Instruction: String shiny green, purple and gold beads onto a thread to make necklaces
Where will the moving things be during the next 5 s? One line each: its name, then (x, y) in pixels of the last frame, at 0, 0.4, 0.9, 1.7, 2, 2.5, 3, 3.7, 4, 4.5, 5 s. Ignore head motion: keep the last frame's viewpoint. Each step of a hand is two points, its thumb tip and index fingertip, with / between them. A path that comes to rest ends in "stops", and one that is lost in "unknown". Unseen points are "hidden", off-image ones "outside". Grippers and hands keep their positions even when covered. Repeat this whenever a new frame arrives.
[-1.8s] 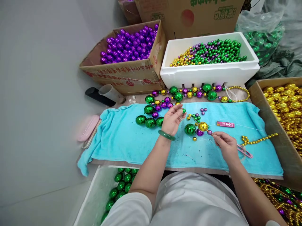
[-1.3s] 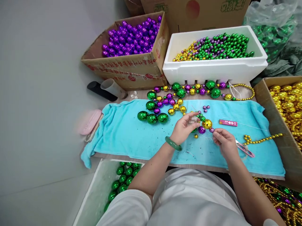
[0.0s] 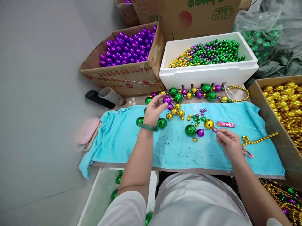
long beading needle with thread: (212, 128) (209, 132) (209, 133) (205, 134) (206, 135) (203, 134) (168, 123) (168, 131) (189, 138) (231, 108) (233, 113)
partly strung multicolored bead strand: (193, 131) (193, 131) (193, 131) (193, 131) (193, 131) (193, 131) (191, 132) (190, 133) (190, 132) (189, 135) (194, 139)
medium gold bead: (209, 125) (205, 128) (205, 129) (201, 130) (201, 131) (199, 131) (183, 138) (179, 135) (177, 135) (175, 133) (182, 138)
small green bead: (204, 119) (198, 123) (198, 124) (194, 127) (194, 127) (193, 128) (180, 135) hidden hidden hidden hidden
medium purple bead: (167, 100) (173, 112) (175, 116) (181, 120) (181, 122) (187, 124) (176, 132) (178, 144) (183, 141) (167, 133) (173, 134)
left hand: (168, 104)/(166, 95) (171, 115)/(173, 106) (171, 117)/(174, 111) (178, 120)/(183, 114) (179, 123)/(181, 115) (183, 122)/(186, 117) (169, 122)/(172, 121) (162, 126)/(166, 119) (188, 144)/(190, 140) (172, 130)/(172, 130) (173, 128)/(175, 126)
right hand: (217, 132)/(216, 133) (215, 136)/(215, 136) (215, 137)/(215, 138) (211, 138)/(211, 139) (211, 138)/(211, 139) (207, 138)/(206, 135) (194, 144)/(192, 139) (179, 141)/(179, 142) (191, 136)/(190, 137) (222, 135)/(221, 135) (227, 137)/(225, 135)

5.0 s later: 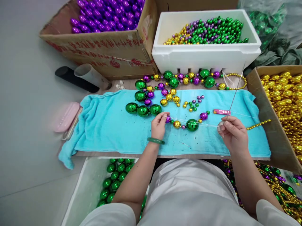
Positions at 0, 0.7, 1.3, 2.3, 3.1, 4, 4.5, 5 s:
long beading needle with thread: (234, 95) (215, 106) (205, 107) (185, 117) (189, 117) (229, 108) (221, 107) (212, 110)
partly strung multicolored bead strand: (190, 125) (190, 124) (190, 124) (190, 124) (190, 124) (188, 119) (184, 111) (185, 113)
medium gold bead: (177, 124) (177, 125) (177, 125) (177, 125) (177, 125) (173, 119) (171, 114) (170, 114)
medium purple bead: (168, 119) (165, 125) (165, 125) (165, 125) hidden (165, 122) (162, 119) (162, 120)
small gold bead: hidden hidden (183, 101) (166, 101) (198, 125) (226, 129) (221, 127) (213, 128)
left hand: (167, 113)/(169, 112) (175, 103)/(181, 99) (187, 103)/(188, 100) (165, 104)/(164, 98) (177, 115)/(178, 106) (167, 127)/(169, 126) (163, 124)/(168, 122) (164, 123)/(163, 113)
right hand: (226, 121)/(223, 119) (215, 129)/(213, 129) (213, 129)/(210, 127) (203, 135)/(199, 134) (201, 131)/(200, 131) (226, 134)/(226, 133) (222, 130)/(222, 130) (214, 132)/(214, 131)

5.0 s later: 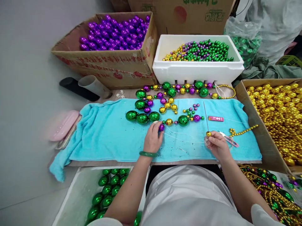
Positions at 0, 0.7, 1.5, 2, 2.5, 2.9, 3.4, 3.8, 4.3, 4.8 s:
long beading needle with thread: (206, 117) (214, 117) (216, 123) (217, 120) (199, 124) (189, 129) (186, 129) (183, 131) (185, 132) (188, 133)
small gold bead: (209, 134) (213, 136) (212, 140) (214, 138) (205, 136) (200, 137) (196, 138) stops
large green bead: (154, 117) (154, 117) (154, 117) (154, 117) (156, 115) (162, 116) (157, 117) (157, 117) (164, 121) (173, 126)
left hand: (163, 131)/(162, 122) (162, 132)/(162, 123) (157, 127)/(160, 120) (153, 105)/(153, 106) (162, 119)/(158, 108) (163, 121)/(158, 110) (149, 115)/(159, 114) (149, 116)/(159, 114) (159, 121)/(161, 113) (170, 132)/(169, 118)
right hand: (209, 138)/(210, 137) (212, 139)/(212, 139) (212, 143)/(211, 144) (214, 140)/(213, 140) (206, 138)/(205, 139) (202, 141)/(202, 141) (198, 141)/(198, 142) stops

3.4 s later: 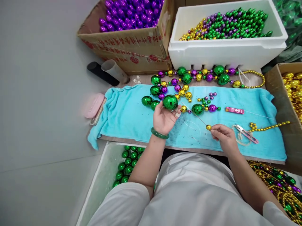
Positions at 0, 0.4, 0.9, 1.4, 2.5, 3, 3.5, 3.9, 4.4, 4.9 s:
long beading needle with thread: (199, 118) (196, 120) (198, 120) (200, 122) (214, 114) (225, 103) (221, 104) (208, 105) (204, 103) (203, 109)
small gold bead: (209, 127) (207, 129) (209, 128) (208, 128) hidden hidden (238, 116) (229, 115) (225, 117) (217, 120)
large green bead: (170, 102) (170, 103) (177, 107) (186, 113) (217, 119) (228, 114) (226, 113) (215, 112) (212, 112) (207, 115)
small light purple bead: hidden hidden hidden hidden hidden hidden (209, 87) (199, 86) (195, 89) (203, 107)
left hand: (162, 100)/(172, 100) (163, 101)/(173, 100) (172, 106)/(175, 99) (183, 118)/(183, 104) (182, 101)/(183, 102) (201, 93)/(201, 94) (209, 90)/(211, 89) (197, 87)/(201, 83) (194, 90)/(197, 86) (206, 102)/(206, 104)
right hand: (210, 131)/(210, 131) (210, 132)/(210, 133) (212, 131)/(211, 132) (210, 131)/(210, 132) (222, 127)/(222, 128) (232, 124)/(232, 125) (230, 123)/(230, 124) (224, 123)/(224, 125) (222, 124)/(222, 126) (215, 126)/(215, 123)

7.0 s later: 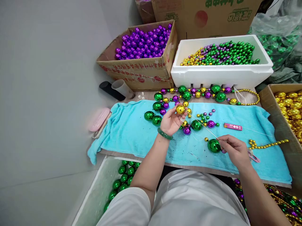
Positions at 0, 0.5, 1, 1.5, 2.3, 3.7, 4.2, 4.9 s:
long beading needle with thread: (208, 129) (208, 128) (207, 128) (207, 129) (208, 128) (210, 122) (208, 121) (218, 112)
small light purple bead: (221, 151) (221, 143) stops
medium gold bead: (180, 110) (182, 110) (190, 116) (190, 117) (193, 118) (217, 128) (215, 129) (226, 124)
small green bead: hidden hidden hidden hidden hidden (195, 103) (197, 107) (221, 117)
left hand: (176, 108)/(182, 104) (178, 109)/(182, 105) (187, 116)/(190, 109) (190, 121)/(193, 109) (194, 123)/(198, 110) (194, 102)/(195, 99) (199, 110)/(194, 101) (185, 108)/(186, 105)
right hand: (219, 141)/(217, 141) (222, 141)/(220, 141) (223, 141)/(220, 141) (221, 140)/(219, 140) (220, 137)/(219, 138) (223, 136)/(221, 136) (221, 137)/(219, 137) (228, 131)/(228, 131)

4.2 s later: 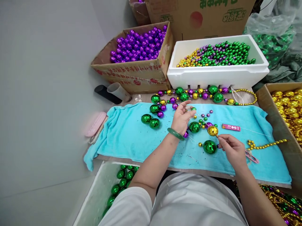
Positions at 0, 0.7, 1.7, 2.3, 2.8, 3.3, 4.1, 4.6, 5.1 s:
long beading needle with thread: (205, 122) (215, 113) (200, 127) (200, 128) (202, 128) (202, 130) (203, 130) (210, 125) (211, 120)
medium gold bead: (213, 131) (223, 125) (211, 134) (211, 135) (212, 135) (211, 136) (212, 137) (216, 131) (221, 131)
small green bead: (193, 109) (219, 119) (204, 130) (204, 130) (206, 130) (205, 132) (207, 133) (211, 126) (216, 126)
medium purple bead: hidden hidden (176, 112) (179, 116) (186, 119) (186, 121) (189, 123) (205, 120) (211, 119)
small gold bead: hidden hidden (194, 118) (194, 118) (194, 118) (194, 118) hidden hidden (197, 111)
left hand: (196, 112)/(190, 103) (182, 110)/(183, 107) (174, 113)/(176, 106) (179, 118)/(180, 109) (187, 125)/(186, 113) (186, 126)/(186, 115) (187, 127)/(188, 116) (197, 128)/(201, 117) (199, 115)/(201, 113)
right hand: (219, 138)/(217, 139) (226, 132)/(226, 132) (217, 140)/(216, 141) (218, 140)/(217, 141) (219, 140)/(218, 141) (217, 141)/(217, 141) (217, 141)/(217, 142) (219, 137)/(219, 138) (225, 137)/(225, 138)

